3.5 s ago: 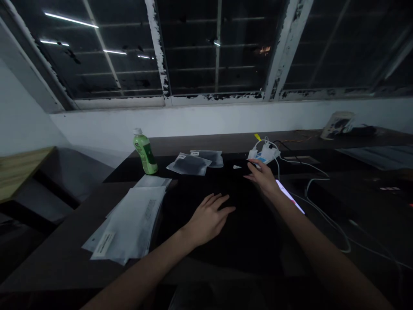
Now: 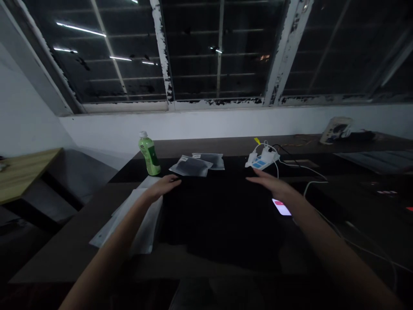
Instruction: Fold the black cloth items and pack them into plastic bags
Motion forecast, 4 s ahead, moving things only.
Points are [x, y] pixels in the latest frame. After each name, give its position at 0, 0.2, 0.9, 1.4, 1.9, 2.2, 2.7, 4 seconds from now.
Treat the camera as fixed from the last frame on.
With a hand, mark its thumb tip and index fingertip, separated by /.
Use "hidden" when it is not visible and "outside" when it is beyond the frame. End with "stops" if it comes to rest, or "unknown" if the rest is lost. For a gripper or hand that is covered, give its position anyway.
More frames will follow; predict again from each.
black cloth garment: [218, 211] [217, 210] [214, 205] [216, 208] [219, 216] [216, 215] [208, 204] [203, 201]
right hand: [246, 178]/[244, 170] [241, 185]/[243, 172] [248, 187]/[246, 169] [254, 212]/[251, 204] [270, 241]/[263, 232] [237, 212]/[232, 204] [234, 183]/[232, 186] [223, 191]/[220, 182]

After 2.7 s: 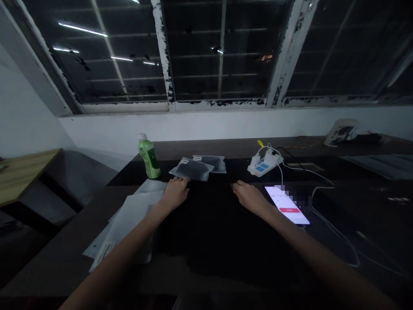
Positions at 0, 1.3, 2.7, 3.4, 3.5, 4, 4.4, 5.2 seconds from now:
black cloth garment: [192, 170] [192, 170] [218, 181] [216, 191] [217, 191] [213, 195] [211, 198] [221, 210]
frosted plastic bag with barcode: [192, 170] [192, 170] [216, 181] [216, 190] [216, 190] [211, 191] [207, 191] [203, 211]
left hand: [189, 187]/[191, 183] [206, 202]/[203, 189] [182, 194]/[182, 198] [195, 209]/[197, 213] [193, 206]/[195, 210] [185, 197]/[185, 199] [189, 200]/[190, 201] [186, 190]/[189, 203]
right hand: [237, 189]/[235, 192] [225, 196]/[222, 186] [242, 168]/[242, 171] [210, 213]/[204, 214] [215, 210]/[211, 214] [245, 197]/[241, 196] [225, 204]/[216, 195] [224, 194]/[210, 189]

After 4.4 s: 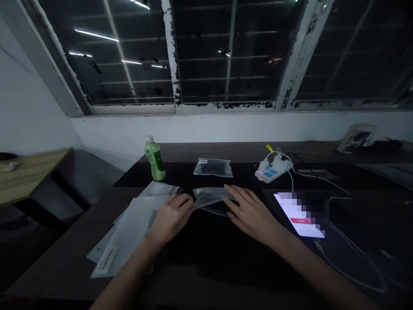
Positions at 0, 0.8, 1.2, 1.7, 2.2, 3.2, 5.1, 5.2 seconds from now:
black cloth garment: [218, 205] [230, 220] [231, 219] [226, 229] [235, 223] [233, 218] [222, 213] [222, 213]
frosted plastic bag with barcode: [214, 198] [212, 219] [165, 215] [152, 218] [147, 219] stops
left hand: [195, 206]/[196, 207] [192, 196]/[195, 208] [154, 204]/[147, 215] [161, 213]/[163, 211] [232, 250]/[233, 244] [189, 187]/[196, 191] outside outside
right hand: [232, 212]/[223, 201] [232, 201]/[218, 196] [252, 218]/[228, 209] [232, 233]/[236, 233] [251, 206]/[247, 200] [281, 181]/[271, 181] [191, 273]/[189, 280] [205, 265]/[205, 274]

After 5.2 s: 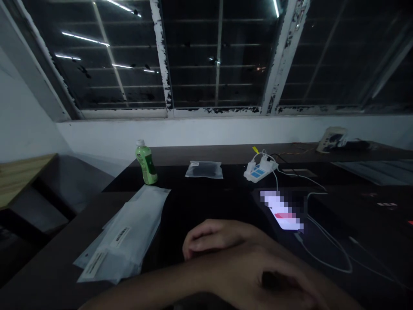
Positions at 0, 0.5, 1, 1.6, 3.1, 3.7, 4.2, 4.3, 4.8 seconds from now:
black cloth garment: [205, 170] [205, 170] [202, 167] [206, 168] [209, 195] [207, 198] [207, 204] [207, 203] [218, 212]
frosted plastic bag with barcode: [204, 170] [204, 170] [201, 167] [204, 167] [207, 193] [205, 194] [200, 197] [200, 196] [193, 216]
left hand: [306, 308]/outside [243, 252]/[247, 248] [240, 251]/[246, 249] [223, 221]/[230, 216] [181, 193]/[181, 194] [186, 198]/[188, 195] [195, 207]/[198, 204] [193, 205]/[196, 202] [181, 199]/[179, 214]
right hand: [191, 257]/[191, 266] [216, 180]/[215, 178] [207, 176]/[208, 174] [216, 163]/[215, 162] [244, 191]/[236, 189] [227, 200]/[221, 197] [213, 202]/[211, 195] [215, 198]/[211, 194] [219, 200]/[203, 197]

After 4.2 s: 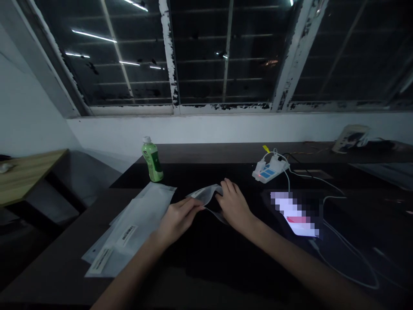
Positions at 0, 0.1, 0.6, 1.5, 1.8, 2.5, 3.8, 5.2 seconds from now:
black cloth garment: [216, 205] [215, 205] [229, 215] [228, 226] [233, 228] [222, 217] [221, 223] [217, 216]
frosted plastic bag with barcode: [208, 198] [208, 198] [202, 220] [137, 231] [137, 231] [137, 231] [137, 231] [134, 217]
pile of frosted plastic bags: [117, 243] [117, 243] [117, 243] [117, 243] [117, 243] [117, 243] [117, 243] [114, 235]
left hand: [203, 208]/[206, 206] [200, 206]/[204, 203] [189, 199]/[186, 215] [225, 263]/[226, 244] [226, 261]/[236, 246] [174, 183]/[173, 186] [180, 170]/[179, 169] [160, 197]/[165, 187]
right hand: [220, 202]/[218, 195] [222, 199]/[219, 194] [228, 202]/[212, 198] [244, 193]/[248, 201] [246, 231]/[237, 213] [275, 193]/[265, 178] [270, 188]/[267, 191] [229, 200]/[231, 188]

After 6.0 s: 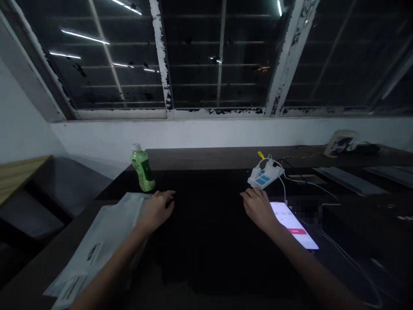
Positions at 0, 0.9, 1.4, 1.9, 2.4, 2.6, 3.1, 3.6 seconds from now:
black cloth garment: [210, 228] [216, 232] [215, 233] [216, 233] [214, 235] [216, 240] [216, 251] [214, 259]
left hand: [173, 200]/[176, 192] [179, 200]/[185, 191] [178, 196]/[182, 194] [181, 202]/[183, 198] [177, 196]/[171, 197] [170, 210]/[164, 211] [162, 301]/outside [191, 277]/[191, 253]
right hand: [246, 198]/[239, 196] [246, 194]/[246, 191] [244, 197]/[244, 196] [244, 201]/[245, 198] [243, 202]/[243, 200] [252, 212]/[253, 211] [273, 256]/[268, 252] [246, 253]/[231, 235]

